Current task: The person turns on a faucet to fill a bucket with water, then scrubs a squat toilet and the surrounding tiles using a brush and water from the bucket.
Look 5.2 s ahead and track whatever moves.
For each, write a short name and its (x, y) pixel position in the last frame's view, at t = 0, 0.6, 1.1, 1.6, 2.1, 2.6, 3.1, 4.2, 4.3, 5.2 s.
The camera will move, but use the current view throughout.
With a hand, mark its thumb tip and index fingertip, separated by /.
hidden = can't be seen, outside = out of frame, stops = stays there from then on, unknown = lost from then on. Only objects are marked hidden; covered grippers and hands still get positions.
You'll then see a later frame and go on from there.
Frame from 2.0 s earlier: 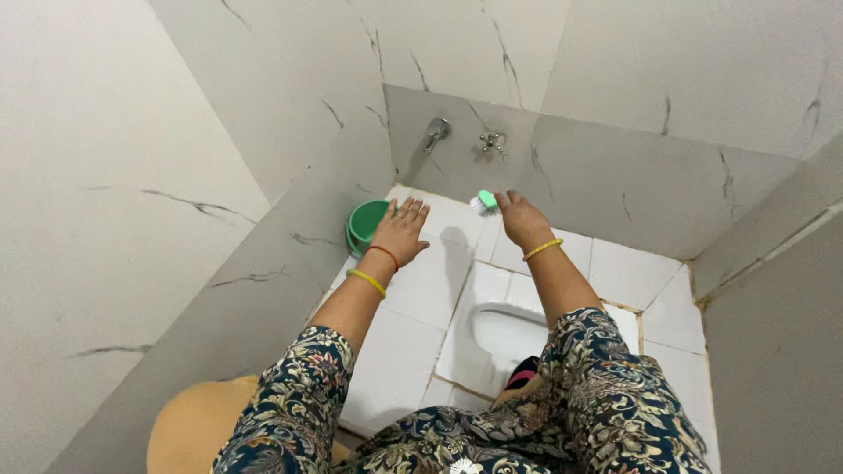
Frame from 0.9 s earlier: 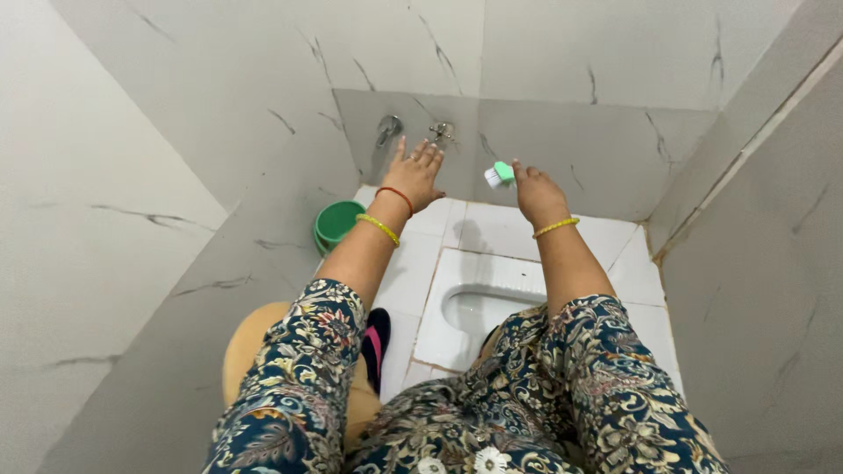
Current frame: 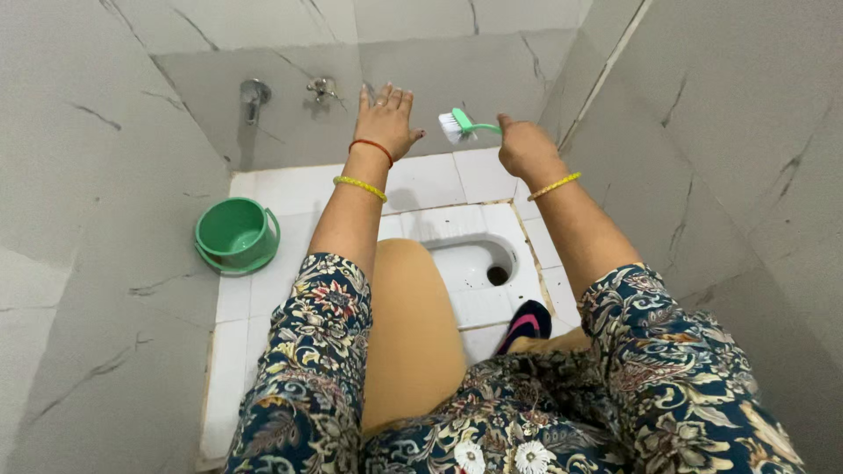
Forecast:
green scrub brush: (474, 126) (414, 157) (458, 152) (422, 222) (435, 222) (450, 230) (470, 228) (409, 237) (431, 228) (501, 220)
left hand: (422, 134)/(408, 91) (401, 95)/(385, 79) (434, 117)/(427, 90) (378, 147)/(372, 124) (362, 123)/(355, 123) (375, 145)/(370, 144) (346, 150)/(341, 136) (357, 185)/(331, 131) (357, 188)/(332, 134) (357, 192)/(332, 135)
right hand: (519, 141)/(504, 113) (439, 137)/(452, 144) (463, 159)/(474, 158) (439, 234)/(445, 241) (444, 230)/(450, 247) (466, 236)/(471, 242) (484, 239)/(489, 251) (432, 254)/(419, 244) (451, 244)/(442, 235) (499, 236)/(498, 228)

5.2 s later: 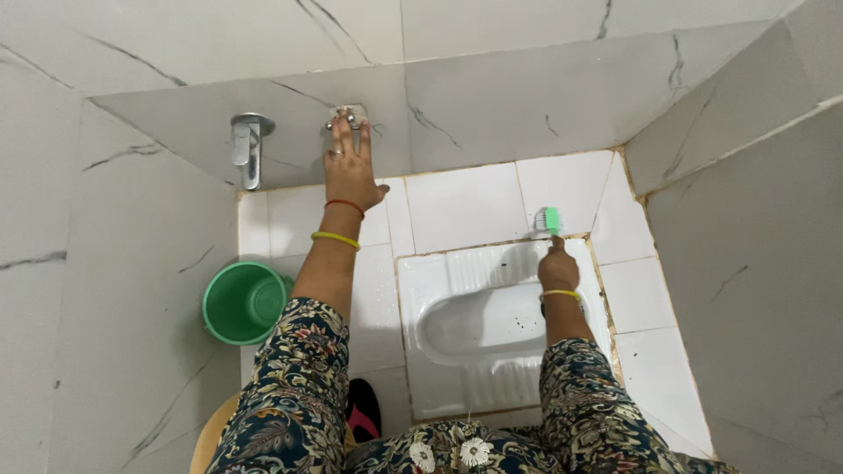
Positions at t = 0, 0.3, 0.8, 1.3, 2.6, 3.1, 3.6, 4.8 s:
green scrub brush: (553, 230) (444, 255) (490, 249) (554, 239) (458, 252) (429, 232) stops
green plastic bucket: (246, 303) (246, 303) (246, 303) (246, 303) (320, 213) (285, 222) stops
chrome faucet lever: (241, 142) (241, 142) (241, 142) (241, 142) (241, 142) (261, 162) (302, 145) (281, 156)
left hand: (385, 192)/(363, 120) (380, 164)/(354, 124) (382, 165)/(348, 130) (383, 167)/(345, 125) (364, 222)/(375, 210) (290, 169)/(289, 157) (315, 149)/(311, 139) (378, 193)/(386, 190)
right hand: (546, 250)/(547, 237) (463, 281)/(458, 267) (504, 269)/(498, 254) (551, 257)/(552, 245) (477, 271)/(471, 256) (443, 250)/(447, 226) (450, 252)/(455, 231) (440, 254)/(442, 235)

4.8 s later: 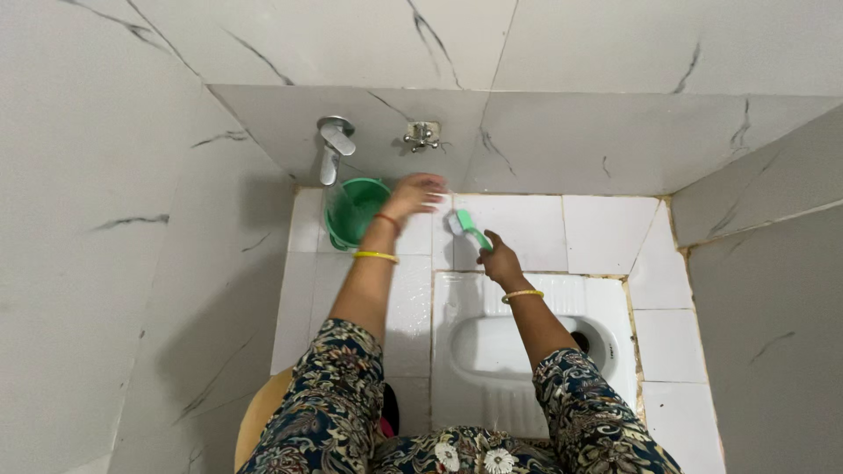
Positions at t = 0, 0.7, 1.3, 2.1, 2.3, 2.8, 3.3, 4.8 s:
green scrub brush: (476, 233) (470, 249) (487, 255) (555, 259) (441, 268) (559, 250) (568, 232) (571, 215)
green plastic bucket: (358, 213) (358, 213) (358, 213) (351, 212) (374, 212) (394, 203) stops
chrome faucet lever: (339, 138) (339, 138) (352, 138) (293, 138) stops
left hand: (430, 185)/(437, 182) (442, 159)/(445, 145) (363, 153)/(362, 150) (374, 237)/(386, 235) (388, 242)/(403, 236) (443, 160)/(448, 148) (415, 146)/(403, 138) (429, 141)/(427, 140)
right hand: (482, 253)/(485, 234) (478, 269)/(482, 249) (496, 271)/(500, 253) (553, 275)/(563, 262) (457, 285)/(457, 282) (557, 266)/(559, 267) (570, 254)/(575, 259) (571, 230)/(574, 243)

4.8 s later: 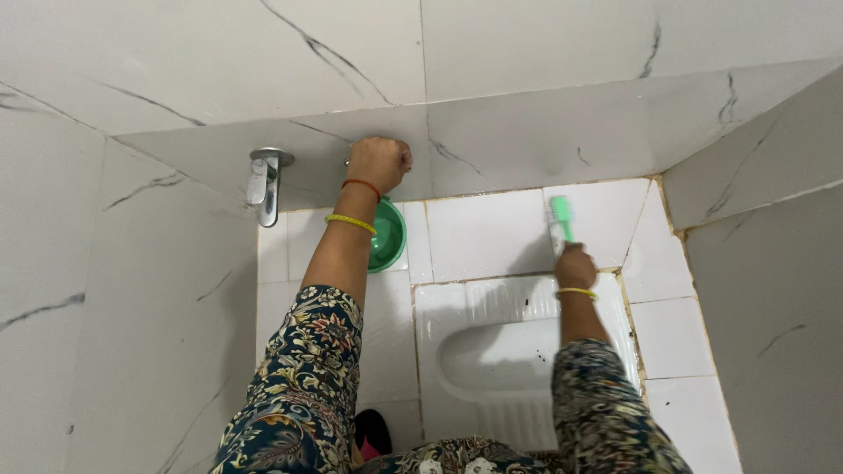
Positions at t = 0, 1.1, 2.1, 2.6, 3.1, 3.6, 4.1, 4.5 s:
green scrub brush: (565, 225) (445, 264) (612, 284) (477, 278) (522, 238) (635, 255) (528, 219) (603, 216)
left hand: (405, 168)/(403, 167) (374, 166)/(398, 156) (376, 163)/(378, 160) (374, 165)/(378, 154) (393, 192)/(386, 165) (406, 190)/(395, 164) (533, 136)/(545, 98) (544, 25)/outside
right hand: (566, 242)/(571, 254) (459, 286)/(468, 291) (611, 302)/(618, 314) (495, 301)/(500, 295) (529, 265)/(528, 269) (628, 266)/(640, 272) (543, 255)/(536, 228) (591, 234)/(600, 219)

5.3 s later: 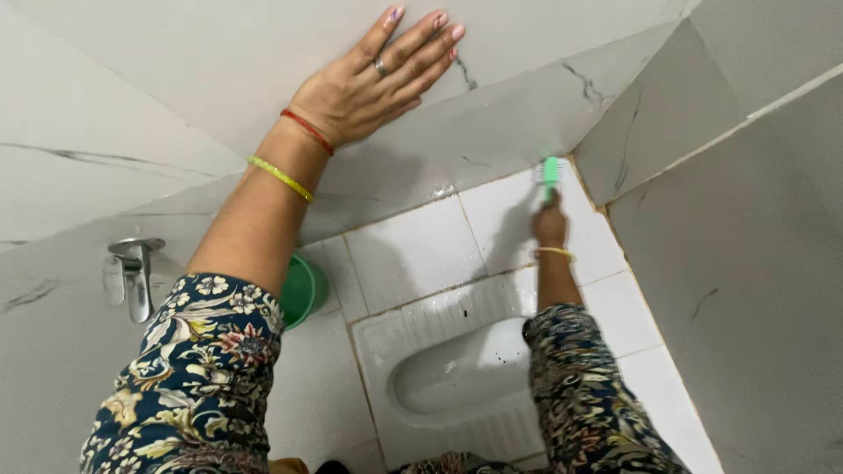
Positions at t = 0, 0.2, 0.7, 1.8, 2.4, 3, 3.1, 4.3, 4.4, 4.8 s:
green scrub brush: (551, 184) (432, 230) (572, 180) (515, 227) (466, 220) (580, 222) (565, 233) (463, 245) (546, 242) (434, 254)
left hand: (415, 89)/(447, 46) (418, 86)/(447, 47) (418, 91)/(441, 51) (424, 84)/(442, 50) (422, 88)/(440, 55) (414, 86)/(431, 56) (412, 86)/(428, 54) (362, 85)/(432, 52) (354, 118)/(415, 71) (341, 94)/(424, 70)
right hand: (541, 203)/(553, 186) (440, 264)/(444, 242) (574, 202)/(582, 185) (537, 250)/(533, 232) (484, 248)/(484, 227) (578, 245)/(587, 230) (560, 253)/(572, 238) (477, 272)/(479, 250) (550, 270)/(557, 250) (446, 275)/(446, 262)

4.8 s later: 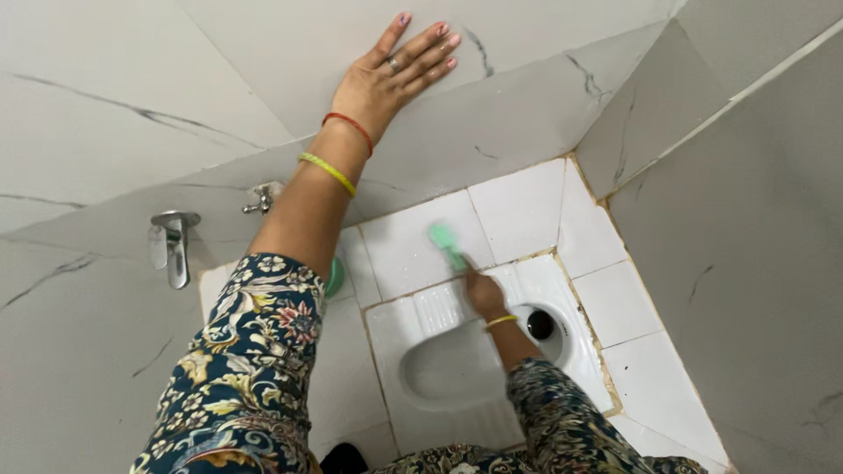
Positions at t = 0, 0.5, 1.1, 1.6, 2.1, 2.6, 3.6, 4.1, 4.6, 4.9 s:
green scrub brush: (450, 250) (571, 225) (381, 279) (574, 222) (465, 242) (467, 238) (398, 280) (529, 248) (533, 257) (483, 262)
left hand: (383, 76)/(458, 53) (389, 68)/(470, 48) (391, 70)/(474, 51) (389, 67)/(474, 49) (384, 69)/(468, 49) (377, 71)/(459, 47) (384, 121)/(438, 66) (419, 262)/(428, 217) (410, 275)/(422, 237) (400, 285)/(412, 244)
right hand: (463, 270)/(462, 259) (564, 253)/(579, 231) (404, 297)/(395, 280) (567, 238)/(576, 227) (482, 266)/(477, 252) (475, 254)/(475, 261) (419, 299)/(411, 281) (534, 264)/(536, 255) (540, 288)/(537, 279) (483, 283)/(484, 289)

